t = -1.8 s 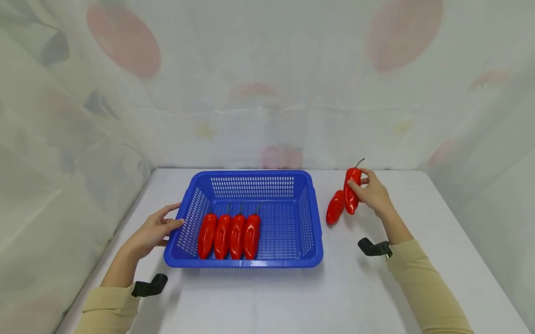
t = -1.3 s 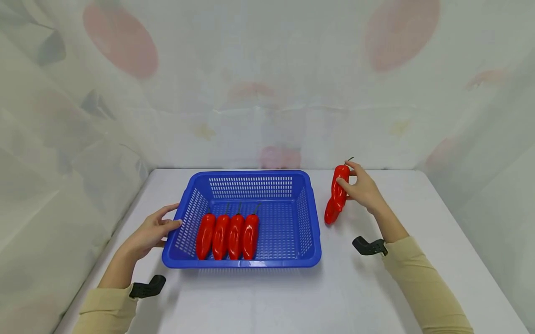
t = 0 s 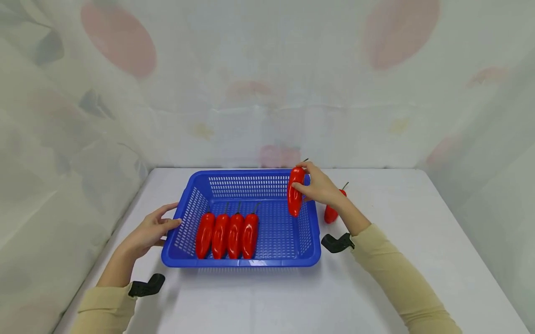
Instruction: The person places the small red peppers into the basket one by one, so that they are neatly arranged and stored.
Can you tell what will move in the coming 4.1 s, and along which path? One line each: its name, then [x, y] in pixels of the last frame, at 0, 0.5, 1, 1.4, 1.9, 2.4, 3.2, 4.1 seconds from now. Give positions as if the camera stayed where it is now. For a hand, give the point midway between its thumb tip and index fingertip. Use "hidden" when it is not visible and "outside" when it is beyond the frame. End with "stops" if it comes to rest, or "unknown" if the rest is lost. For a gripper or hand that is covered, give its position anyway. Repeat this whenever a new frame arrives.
small red pepper: [295, 192] [281, 198] [272, 204] [269, 210] [267, 219] [269, 228] [265, 234] [264, 237]
right hand: [290, 176] [273, 182] [262, 189] [259, 196] [257, 207] [258, 214] stops

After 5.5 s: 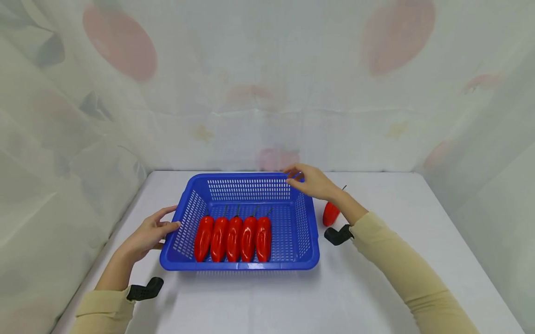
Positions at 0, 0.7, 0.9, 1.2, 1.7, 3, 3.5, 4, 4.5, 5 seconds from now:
small red pepper: [332, 211] [332, 211] [332, 211] [332, 211] [332, 211] [331, 210] [330, 210] [332, 206] [331, 195] [329, 186]
right hand: [280, 178] [319, 170] [325, 174] [333, 178] [340, 189] [331, 196] [330, 196] [331, 190] [329, 177] [326, 166]

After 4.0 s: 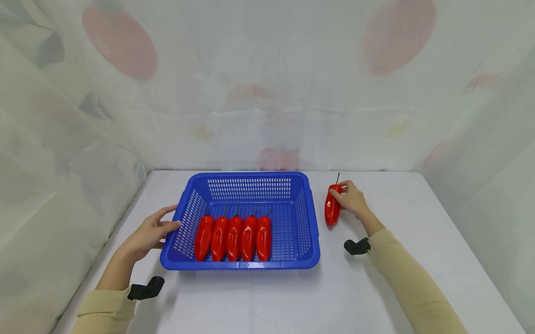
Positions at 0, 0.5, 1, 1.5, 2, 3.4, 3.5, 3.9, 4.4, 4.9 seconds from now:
small red pepper: [333, 205] [332, 194] [329, 185] [319, 180] [302, 186] [278, 212] [278, 215] [279, 221] [279, 228] [279, 233]
right hand: [331, 189] [330, 177] [327, 166] [316, 160] [296, 165] [269, 193] [269, 196] [270, 202] [271, 212] [271, 215]

